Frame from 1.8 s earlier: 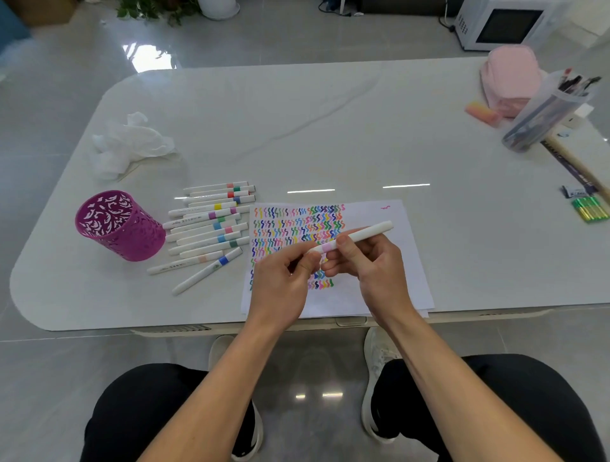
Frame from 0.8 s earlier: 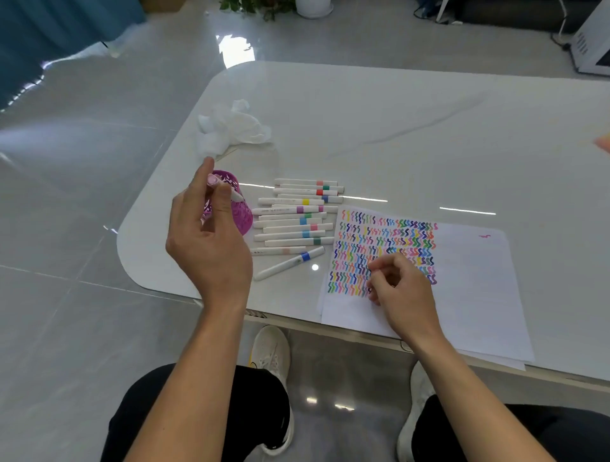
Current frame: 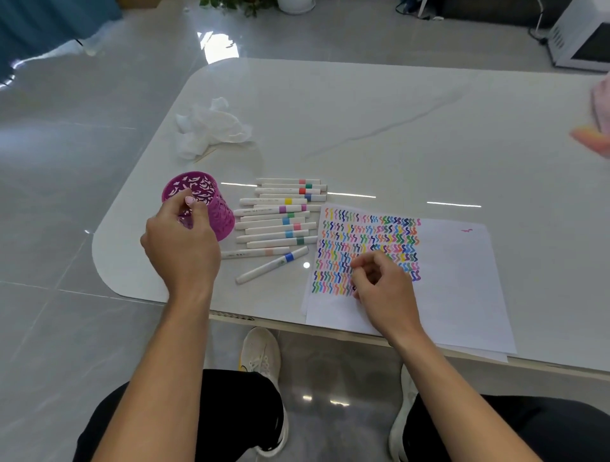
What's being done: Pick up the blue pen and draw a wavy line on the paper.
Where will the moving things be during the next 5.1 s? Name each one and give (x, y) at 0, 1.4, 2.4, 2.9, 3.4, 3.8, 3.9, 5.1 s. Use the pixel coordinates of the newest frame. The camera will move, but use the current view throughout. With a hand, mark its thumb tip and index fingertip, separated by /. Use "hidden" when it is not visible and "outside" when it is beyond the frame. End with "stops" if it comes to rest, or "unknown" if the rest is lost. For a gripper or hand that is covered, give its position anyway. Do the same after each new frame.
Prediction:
white marker with blue band: (272, 266) hidden (481, 255) (491, 246) (497, 251) (503, 239) (494, 241) (481, 219)
left hand: (187, 197)/(188, 189) (304, 246)/(304, 236) (417, 248)/(422, 248) (417, 244)/(423, 245) (414, 236)/(421, 235) (403, 243)/(407, 236) (399, 247)/(403, 241) (394, 247)/(393, 240)
right hand: (355, 267)/(351, 266) (392, 273)/(388, 271) (422, 261)/(422, 273) (423, 254)/(434, 267) (423, 249)/(432, 257) (465, 240)/(450, 231) (464, 243)/(444, 230) (438, 223)/(446, 225)

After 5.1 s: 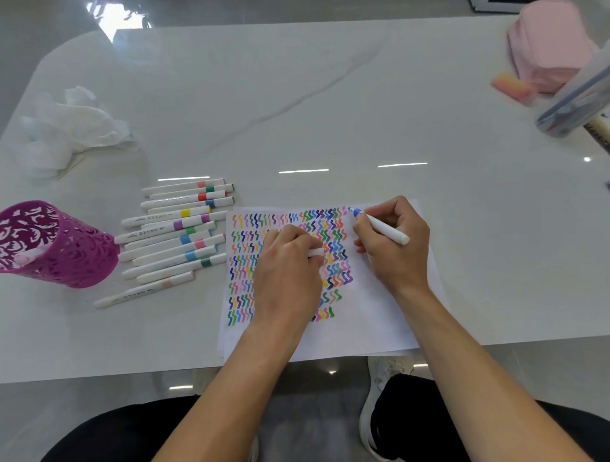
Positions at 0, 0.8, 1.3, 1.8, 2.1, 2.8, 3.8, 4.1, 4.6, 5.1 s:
white marker with blue band: (382, 228) (378, 229) (384, 230) (387, 233) (390, 233) (369, 248) (356, 246) (354, 250) (351, 256) (276, 241)
left hand: (318, 248)/(317, 239) (317, 248)/(315, 238) (318, 248)/(315, 239) (322, 253)/(318, 242) (316, 242)/(313, 233) (296, 251)/(297, 243) (307, 259)/(321, 264) (304, 259)/(316, 267) (303, 265)/(311, 269) (258, 244)/(251, 241)
right hand: (360, 214)/(368, 216) (356, 217)/(361, 217) (358, 219)/(366, 222) (362, 218)/(371, 214) (363, 217)/(369, 212) (355, 236)/(345, 238) (347, 242)/(345, 246) (342, 245)/(339, 248) (337, 254)/(333, 257) (308, 258)/(315, 272)

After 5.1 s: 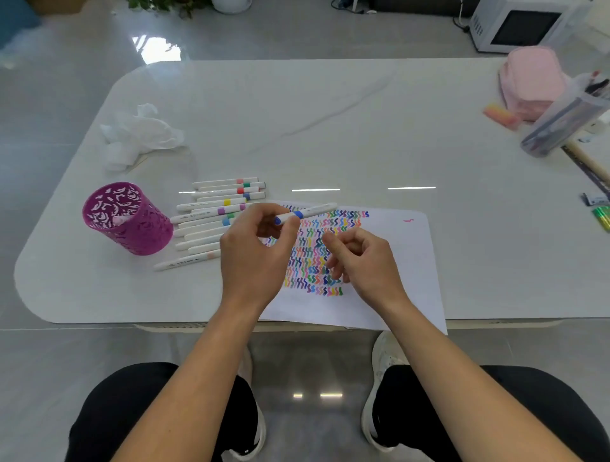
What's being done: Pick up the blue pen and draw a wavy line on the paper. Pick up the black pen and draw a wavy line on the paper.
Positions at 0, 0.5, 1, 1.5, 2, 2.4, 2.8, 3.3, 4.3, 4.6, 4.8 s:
white marker with blue band: (306, 212) (158, 189) (133, 206) stops
white marker with peach band: (188, 260) (188, 260) (188, 260) (188, 260) (188, 260) (196, 258) (211, 258) (270, 221) (352, 241) (362, 240) (365, 235)
left hand: (292, 215)/(287, 213) (158, 188)/(147, 162) (131, 212)/(129, 192) (155, 216)/(129, 182) (215, 247)/(217, 231) (228, 260)/(228, 246) (240, 251)/(240, 241) (272, 217)/(278, 203) (333, 230)/(342, 234) (330, 225)/(337, 230) (330, 222)/(338, 227)
right hand: (327, 234)/(331, 248) (312, 238)/(324, 243) (313, 240)/(328, 226) (313, 241)/(329, 224) (318, 240)/(330, 223) (321, 240)/(333, 225) (320, 240)/(330, 228) (318, 238)/(326, 225) (337, 240)/(344, 247) (339, 234)/(358, 253) (345, 229)/(356, 235)

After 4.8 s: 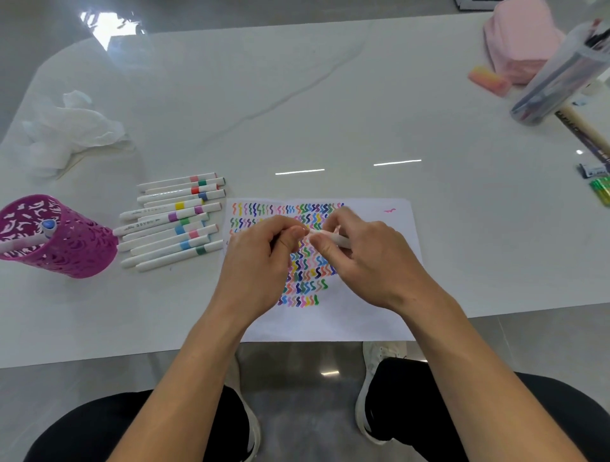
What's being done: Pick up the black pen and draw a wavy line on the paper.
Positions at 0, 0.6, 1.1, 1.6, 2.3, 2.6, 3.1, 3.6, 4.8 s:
white marker with peach band: (337, 240) (373, 203) (374, 217) (372, 214) (373, 215) (373, 218) (388, 213) (368, 216) (350, 218)
left hand: (296, 225)/(306, 229) (313, 255)/(312, 250) (309, 254)/(309, 249) (310, 252)/(310, 248) (309, 252)/(308, 244) (309, 251)/(305, 243) (307, 253)/(306, 244) (300, 229)/(315, 223) (302, 230)/(318, 237)
right hand: (314, 232)/(329, 238) (356, 200)/(360, 201) (350, 210)/(360, 212) (350, 204)/(360, 211) (349, 209)/(359, 214) (349, 212)/(358, 216) (368, 202)/(373, 194) (351, 211)/(341, 211) (330, 216)/(329, 223)

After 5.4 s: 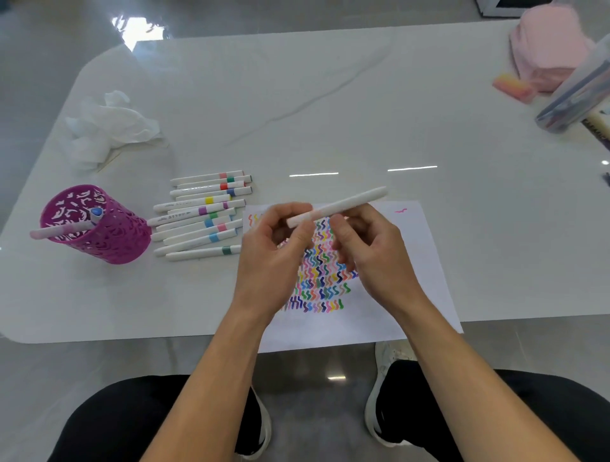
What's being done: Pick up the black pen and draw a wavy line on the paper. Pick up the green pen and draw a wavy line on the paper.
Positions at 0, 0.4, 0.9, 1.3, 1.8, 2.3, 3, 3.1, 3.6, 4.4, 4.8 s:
white marker with peach band: (337, 207) (183, 186) (76, 193) (82, 199) hidden hidden (93, 216) stops
white marker with dark green band: (204, 252) (204, 252) (204, 252) (204, 252) (204, 252) (204, 252) (204, 252) (204, 252) (210, 246) (327, 244) (359, 240)
left hand: (308, 219)/(309, 209) (181, 185)/(178, 172) (45, 187)/(34, 163) (51, 190)/(40, 166) (77, 195)/(73, 171) (103, 206)/(77, 176) (243, 245)/(240, 231) (242, 246)/(240, 234) (225, 241)/(225, 230) (326, 211)/(331, 196) (349, 214)/(342, 207)
right hand: (335, 216)/(330, 217) (328, 235)/(323, 232) (325, 238)/(318, 235) (325, 236)/(317, 232) (344, 224)/(339, 220) (377, 217)/(371, 211) (376, 217)/(373, 212) (375, 218)/(372, 212) (377, 221)/(372, 215) (382, 226)/(374, 225) (362, 227)/(360, 228)

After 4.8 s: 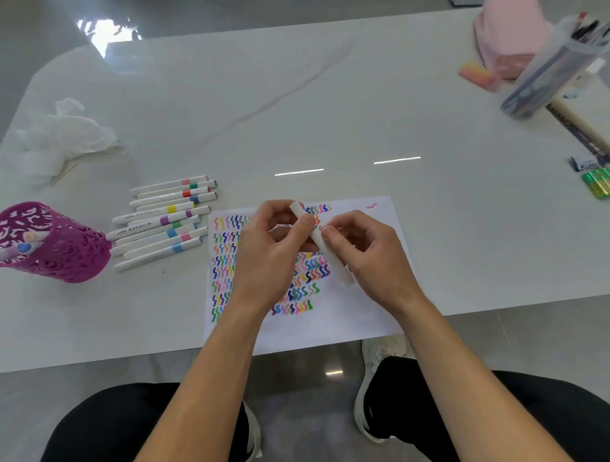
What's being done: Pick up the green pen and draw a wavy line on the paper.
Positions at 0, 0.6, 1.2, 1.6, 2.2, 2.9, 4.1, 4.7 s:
white marker with dark green band: (322, 243) (325, 247) (349, 241) (355, 209) (352, 218) (350, 217) (362, 219) (357, 217)
left hand: (310, 216)/(304, 210) (311, 237)/(315, 245) (307, 226)/(313, 228) (305, 242)/(303, 235) (294, 247)/(292, 241) (294, 244)/(291, 238) (292, 241)/(289, 236) (292, 224)/(291, 211)
right hand: (326, 229)/(325, 229) (314, 248)/(318, 242) (320, 231)/(336, 243) (363, 204)/(339, 192) (334, 210)/(341, 206) (336, 208)/(345, 211) (348, 210)/(358, 214) (338, 212)/(340, 202)

